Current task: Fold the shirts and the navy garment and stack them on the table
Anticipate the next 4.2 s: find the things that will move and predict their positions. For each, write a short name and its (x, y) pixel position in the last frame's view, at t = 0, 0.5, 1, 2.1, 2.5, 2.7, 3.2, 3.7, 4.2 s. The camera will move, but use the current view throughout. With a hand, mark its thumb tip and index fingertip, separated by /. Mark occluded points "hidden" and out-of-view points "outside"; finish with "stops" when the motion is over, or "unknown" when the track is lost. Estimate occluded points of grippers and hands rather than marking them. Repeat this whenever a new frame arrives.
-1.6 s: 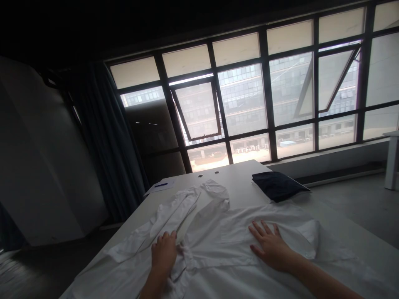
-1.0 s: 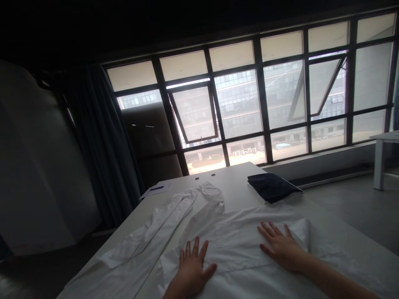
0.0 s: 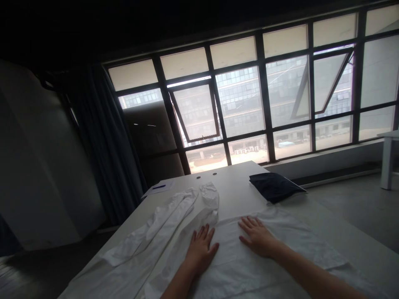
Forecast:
white long-sleeved shirt: (246, 259) (246, 263) (244, 261) (234, 254) (231, 244) (231, 242) (231, 246) (234, 250) (237, 253)
left hand: (219, 245)/(214, 229) (191, 246)/(188, 235) (178, 242)/(176, 239) (194, 274)/(189, 254) (196, 245)/(193, 231) (200, 245)/(201, 232) (208, 262)/(202, 241) (185, 272)/(179, 252) (182, 272)/(186, 260)
right hand: (239, 239)/(238, 223) (290, 220)/(290, 210) (290, 218)/(288, 219) (268, 253)/(266, 233) (258, 234)/(259, 220) (258, 230)/(258, 217) (234, 257)/(233, 236) (290, 237)/(290, 222) (195, 286)/(200, 254)

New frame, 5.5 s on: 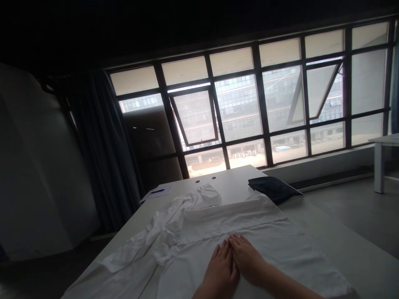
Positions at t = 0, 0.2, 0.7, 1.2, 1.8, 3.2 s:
white long-sleeved shirt: (240, 248) (236, 248) (237, 251) (237, 251) (230, 246) (233, 241)
left hand: (239, 266)/(235, 243) (218, 269)/(212, 246) (186, 272)/(184, 254) (199, 280)/(193, 255) (194, 283)/(194, 280) (205, 280)/(207, 256)
right hand: (233, 256)/(226, 241) (240, 255)/(237, 236) (292, 238)/(293, 224) (266, 258)/(264, 237) (261, 247)/(260, 231) (214, 256)/(216, 264)

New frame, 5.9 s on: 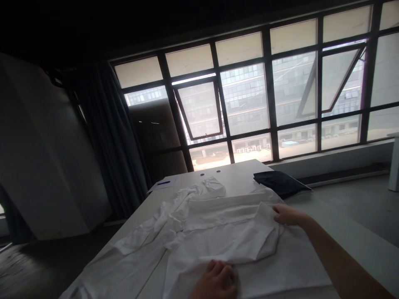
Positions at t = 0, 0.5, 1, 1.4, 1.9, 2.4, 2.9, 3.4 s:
white long-sleeved shirt: (237, 243) (237, 247) (233, 247) (236, 251) (239, 253) (241, 251) (243, 251) (245, 249)
right hand: (275, 220)/(275, 216) (253, 185)/(254, 184) (244, 209)/(246, 200) (250, 219)/(252, 209) (252, 216)/(248, 208) (256, 219)/(248, 212) (258, 219)/(255, 212) (262, 216)/(260, 211)

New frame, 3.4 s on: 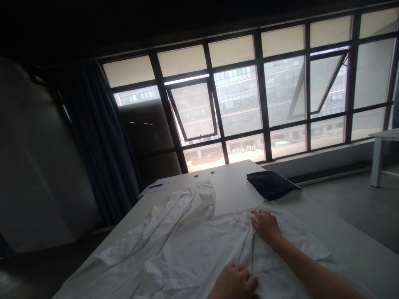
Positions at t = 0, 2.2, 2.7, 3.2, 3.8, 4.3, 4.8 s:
right hand: (253, 219)/(251, 213) (254, 216)/(255, 218) (257, 219)/(259, 222) (255, 218)/(253, 216) (250, 212)/(249, 214) (252, 216)/(251, 218) (252, 217)/(252, 219)

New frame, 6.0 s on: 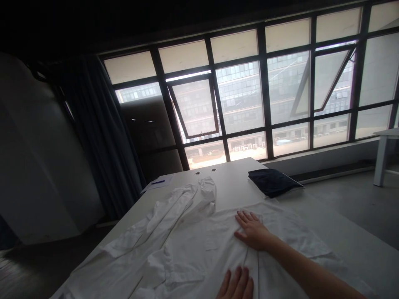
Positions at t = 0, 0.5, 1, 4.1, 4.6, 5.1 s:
white long-sleeved shirt: (239, 252) (238, 253) (235, 250) (235, 243) (236, 243) (236, 252)
right hand: (235, 233)/(235, 217) (240, 230)/(236, 215) (239, 224)/(237, 212) (238, 214)/(237, 204) (235, 218)/(237, 205) (236, 231)/(238, 215)

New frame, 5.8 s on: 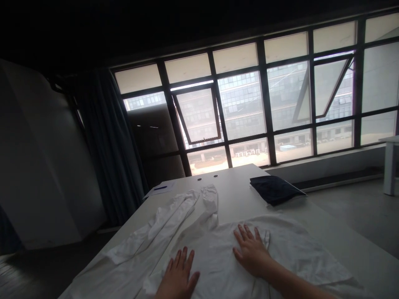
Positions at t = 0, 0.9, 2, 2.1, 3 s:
white long-sleeved shirt: (240, 259) hidden (247, 266) (246, 266) (240, 266)
right hand: (233, 249)/(234, 231) (238, 255)/(236, 236) (239, 253)/(237, 238) (240, 243)/(238, 234) (236, 263)/(235, 261)

